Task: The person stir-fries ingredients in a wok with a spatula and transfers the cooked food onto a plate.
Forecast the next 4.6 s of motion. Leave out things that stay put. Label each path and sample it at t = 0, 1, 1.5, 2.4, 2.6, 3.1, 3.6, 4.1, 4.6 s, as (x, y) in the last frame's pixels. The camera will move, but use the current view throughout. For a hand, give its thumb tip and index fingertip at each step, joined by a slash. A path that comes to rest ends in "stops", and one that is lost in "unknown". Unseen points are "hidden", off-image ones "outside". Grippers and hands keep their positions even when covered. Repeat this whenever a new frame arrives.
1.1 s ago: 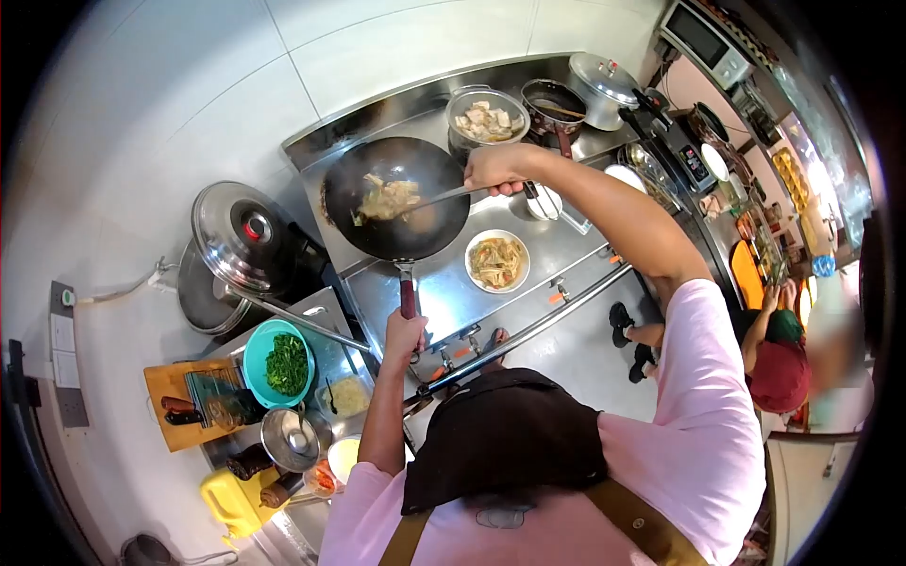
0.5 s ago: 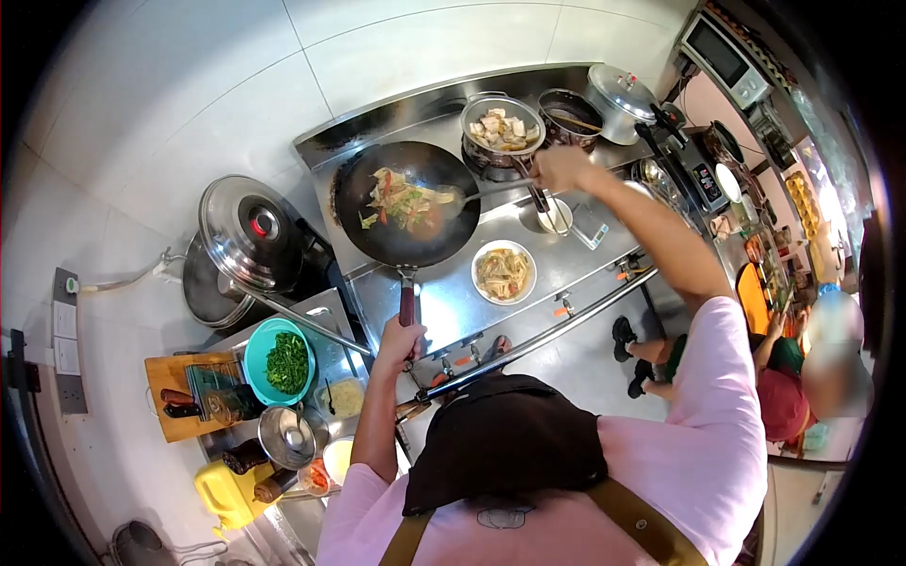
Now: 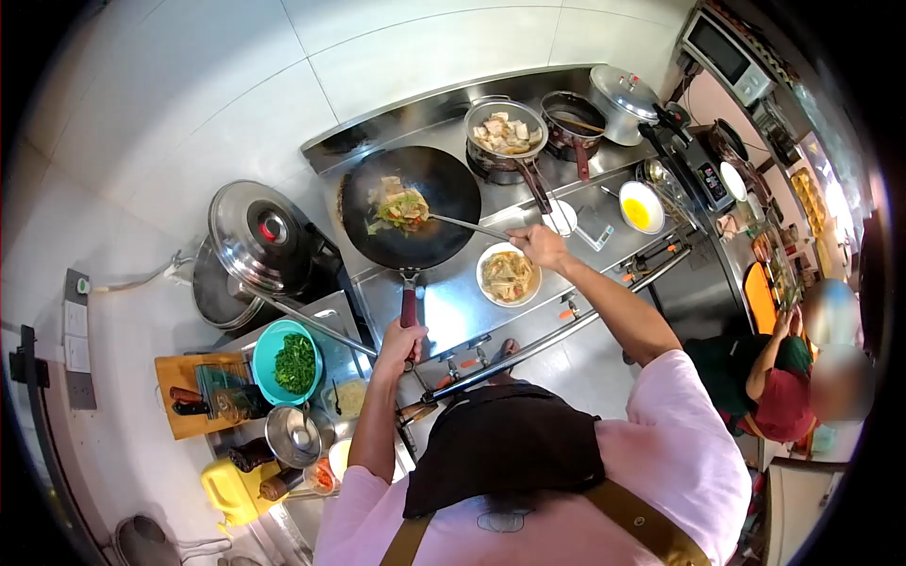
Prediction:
long metal spatula: (466, 225) (572, 282) (564, 276) (576, 272) (581, 282) (561, 295) (529, 251) (423, 178) (464, 186)
stir-fried meat and vegetables: (398, 207) (506, 266) (508, 274) stops
right hand: (513, 242)/(508, 233) (625, 309)/(618, 298) (606, 279)/(605, 276) (616, 276)/(615, 270) (625, 310)/(626, 301) (603, 360)/(609, 356) (572, 301)/(563, 288) (451, 191)/(451, 195) (515, 198)/(497, 186)

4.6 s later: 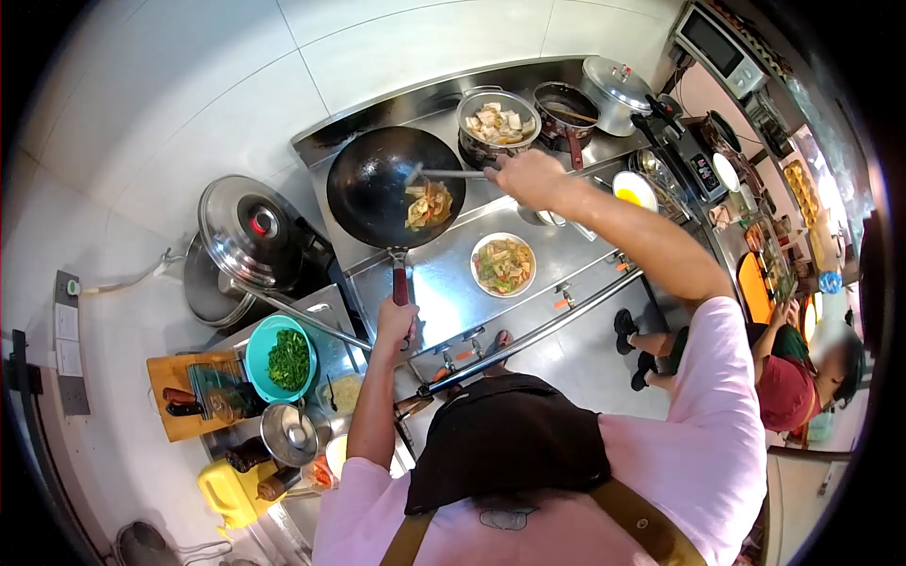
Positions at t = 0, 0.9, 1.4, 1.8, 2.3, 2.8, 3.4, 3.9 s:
black wok with red handle: (396, 188) (398, 187) (401, 186) (406, 190) (430, 204) (458, 219) (489, 229) (498, 224)
long metal spatula: (460, 174) (437, 201) (446, 182) (486, 206) (523, 260) (563, 251) (588, 277) (599, 283)
left hand: (416, 307)/(411, 307) (402, 310)/(396, 308) (402, 309)/(395, 307) (405, 313)/(399, 311) (412, 339)/(407, 335) (430, 359)/(423, 356) (473, 371)/(462, 365) (482, 363)/(471, 357)
right hand: (512, 186)/(493, 174) (496, 213)/(466, 199) (494, 200)/(481, 188) (532, 229)/(524, 217) (575, 298)/(557, 267) (630, 260)/(600, 246) (632, 300)/(612, 279) (637, 305)/(623, 287)

